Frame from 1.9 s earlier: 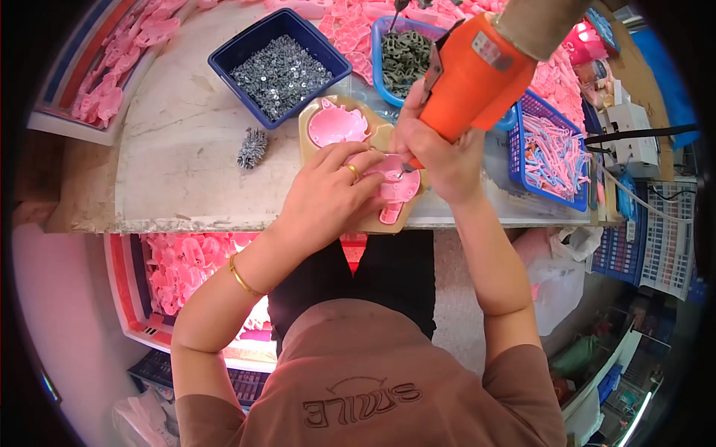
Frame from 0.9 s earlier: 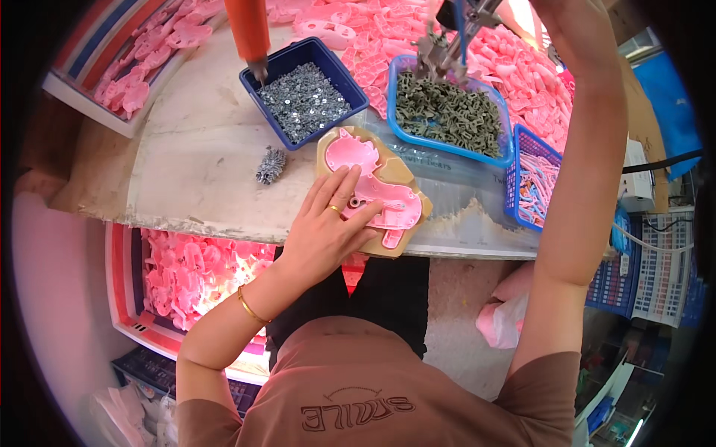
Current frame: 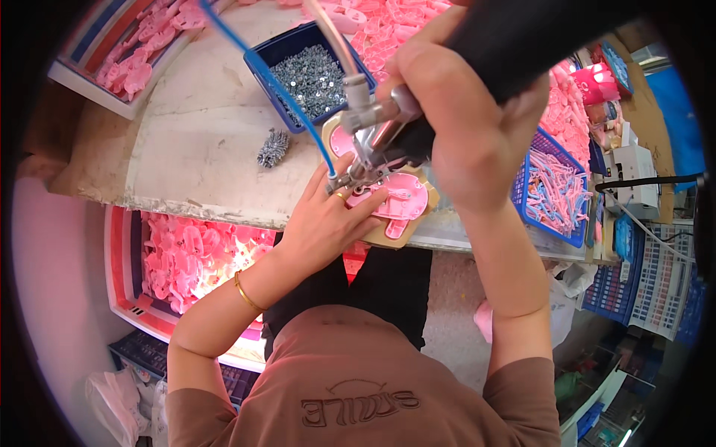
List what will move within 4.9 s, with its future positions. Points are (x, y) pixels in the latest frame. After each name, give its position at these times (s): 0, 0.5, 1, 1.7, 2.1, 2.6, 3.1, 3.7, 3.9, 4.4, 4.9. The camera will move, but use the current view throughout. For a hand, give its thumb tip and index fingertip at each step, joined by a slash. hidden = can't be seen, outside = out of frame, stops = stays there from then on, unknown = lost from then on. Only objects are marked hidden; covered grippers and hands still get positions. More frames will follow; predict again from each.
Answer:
black pneumatic screwdriver with blue hose: (420, 117) outside outside stops
pink animal-shaped toy shell: (378, 188) (361, 200) hidden hidden hidden hidden hidden hidden hidden hidden hidden
pink animal-shaped toy shell: hidden hidden hidden hidden hidden hidden hidden hidden hidden (384, 161) (375, 181)
small pink toy leg: hidden (376, 262) (420, 217) (465, 168) (445, 204) (402, 209) (397, 225) stops
small pink toy leg: hidden hidden hidden hidden hidden hidden (383, 208) (357, 217) stops
left hand: (372, 224)/(380, 194) (332, 244)/(330, 229) (211, 280)/(203, 232) (417, 244)/(444, 215) (414, 234)/(440, 212) (372, 246)/(397, 225) (372, 269)/(386, 257) (353, 254)/(365, 244) (348, 253)/(361, 242) (349, 256)/(362, 244) (352, 222)/(356, 181)

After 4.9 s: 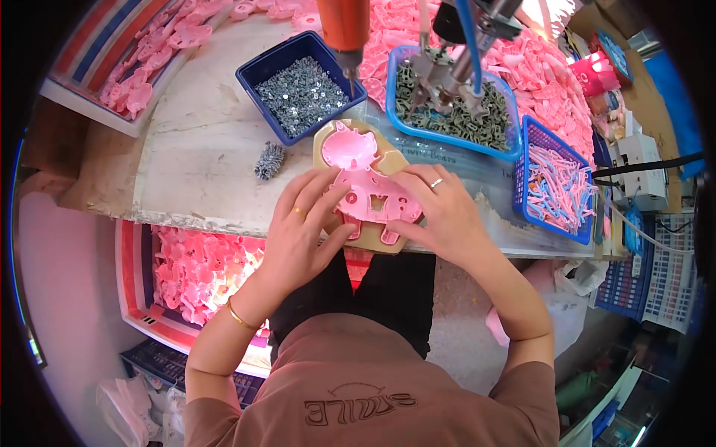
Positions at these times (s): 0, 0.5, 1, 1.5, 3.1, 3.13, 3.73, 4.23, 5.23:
small gray-green plastic clip: hidden hidden hidden hidden (376, 198) (376, 197) (389, 189) (384, 196) (352, 191)
left hand: (346, 230)/(347, 189) (358, 223)/(363, 175) (359, 223)/(370, 177) (358, 224)/(367, 180) (374, 187)/(383, 182) (374, 187)/(383, 182) (386, 170)/(394, 178) (382, 175)/(390, 183) (332, 196)/(337, 185)
right hand: (396, 227)/(394, 180) (394, 224)/(397, 182) (390, 228)/(398, 186) (449, 129)/(448, 117) (545, 182)/(551, 185) (548, 179)/(554, 182) (420, 205)/(419, 197) (416, 206)/(417, 200) (362, 202)/(368, 193)

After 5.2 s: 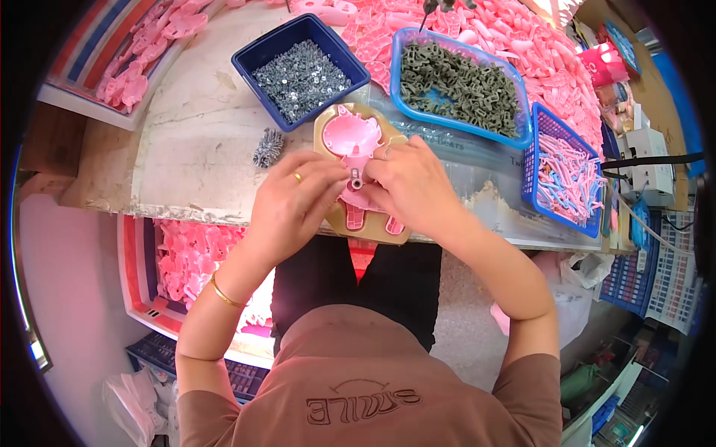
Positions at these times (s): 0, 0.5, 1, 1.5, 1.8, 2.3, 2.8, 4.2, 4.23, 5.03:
orange electric screwdriver: outside outside outside outside outside (242, 7) outside (468, 19) (470, 23) (510, 86)
pink animal-shaped toy shell: (364, 170) (362, 169) (366, 172) (371, 173) (370, 169) (367, 174) (367, 174) (367, 174) (367, 174) (381, 176)
thin pink plastic lever: hidden hidden (373, 186) (378, 185) (377, 185) (389, 189) stops
left hand: (335, 184)/(340, 172) (344, 210)/(351, 189) (349, 213)/(350, 193) (348, 211)/(353, 191) (348, 211)/(352, 188) (298, 104)/(295, 105) (315, 94)/(302, 93) (399, 172)/(388, 160) (399, 172)/(388, 161) (394, 212)/(398, 184)
right hand: (366, 190)/(373, 180) (366, 187)/(367, 179) (383, 191)/(387, 178) (399, 192)/(408, 184) (397, 189)/(407, 182) unknown

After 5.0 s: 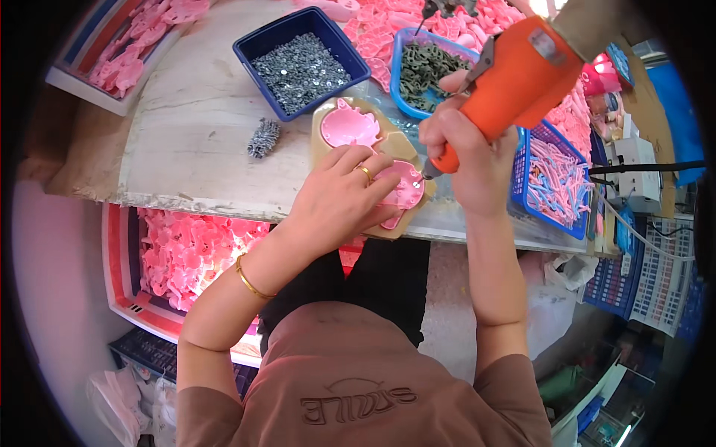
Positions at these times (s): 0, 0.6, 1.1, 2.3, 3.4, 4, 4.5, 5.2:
orange electric screwdriver: (509, 89) (488, 92) (456, 41) hidden outside stops
black pneumatic screwdriver with blue hose: (445, 9) (445, 9) hidden (447, 57) outside stops
left hand: (388, 207)/(393, 179) (383, 203)/(392, 182) (375, 211)/(380, 180) (371, 210)/(374, 177) (211, 290)/(201, 248) (335, 246)/(339, 216) (352, 247)/(352, 231) (358, 240)/(366, 227)
right hand: (445, 107)/(442, 81) (421, 124)/(425, 102) (429, 71)/(412, 18) outside outside (439, 21)/(442, 4) (358, 29)/(352, 13) (451, 21)/(454, 16)

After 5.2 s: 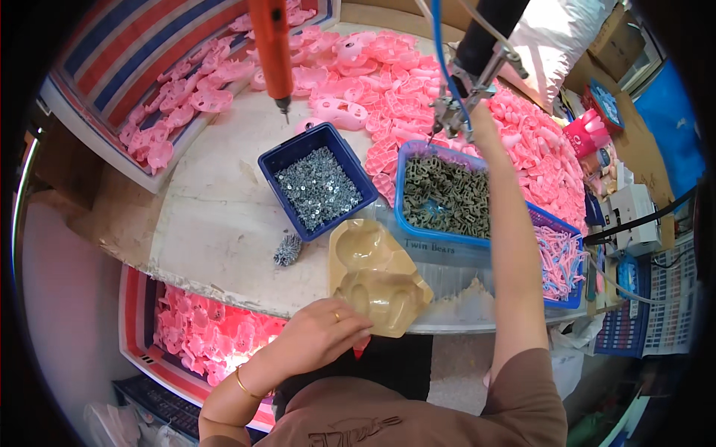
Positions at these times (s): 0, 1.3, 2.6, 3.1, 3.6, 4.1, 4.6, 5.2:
pink animal-shaped toy shell: hidden hidden hidden hidden (402, 261) (369, 277) stops
small pink toy leg: hidden (380, 299) (390, 316) stops
left hand: (363, 338)/(369, 328) (357, 325)/(362, 311) (358, 329)/(364, 310) (358, 328)/(364, 309) (347, 337)/(363, 323) (342, 332)/(359, 318) (375, 309)/(381, 277) (375, 308)/(375, 284)
right hand: (440, 116)/(443, 109) (389, 307)/(376, 288) (334, 132)/(324, 95) (475, 134)/(480, 121) (423, 302)/(419, 282) (402, 310)/(404, 271) (400, 308)/(401, 271) (434, 192)/(434, 187)

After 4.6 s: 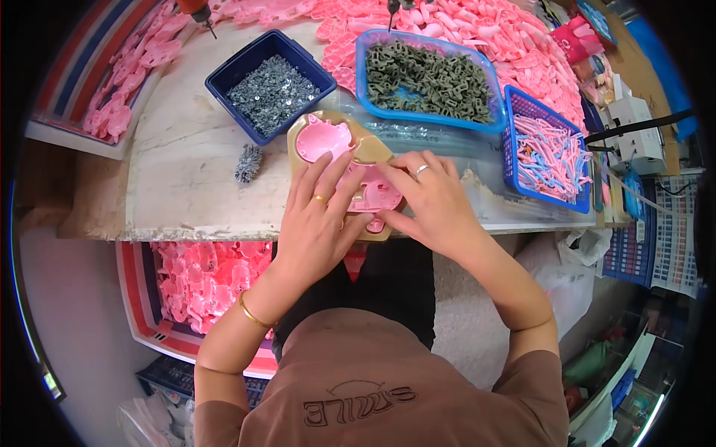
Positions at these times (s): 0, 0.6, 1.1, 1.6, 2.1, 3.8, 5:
pink animal-shaped toy shell: (352, 179) (348, 179) (357, 173) (356, 175) (356, 175) (338, 174) (347, 174)
small gray-green plastic clip: hidden hidden (436, 88) (370, 166) (372, 170) (337, 182) (331, 188)
thin pink plastic lever: hidden hidden hidden hidden (553, 126) (354, 184) (355, 190)
left hand: (359, 215)/(360, 174) (360, 214)/(356, 187) (365, 194)/(365, 164) (367, 147)/(379, 142) (368, 161)/(375, 159) (294, 148)/(304, 137) (326, 217)/(335, 195)
right hand: (388, 212)/(382, 167) (416, 90)/(416, 85) (440, 85)/(434, 86) (493, 145)/(493, 137) (543, 132)/(545, 128) (354, 193)/(350, 177) (375, 198)/(380, 188)

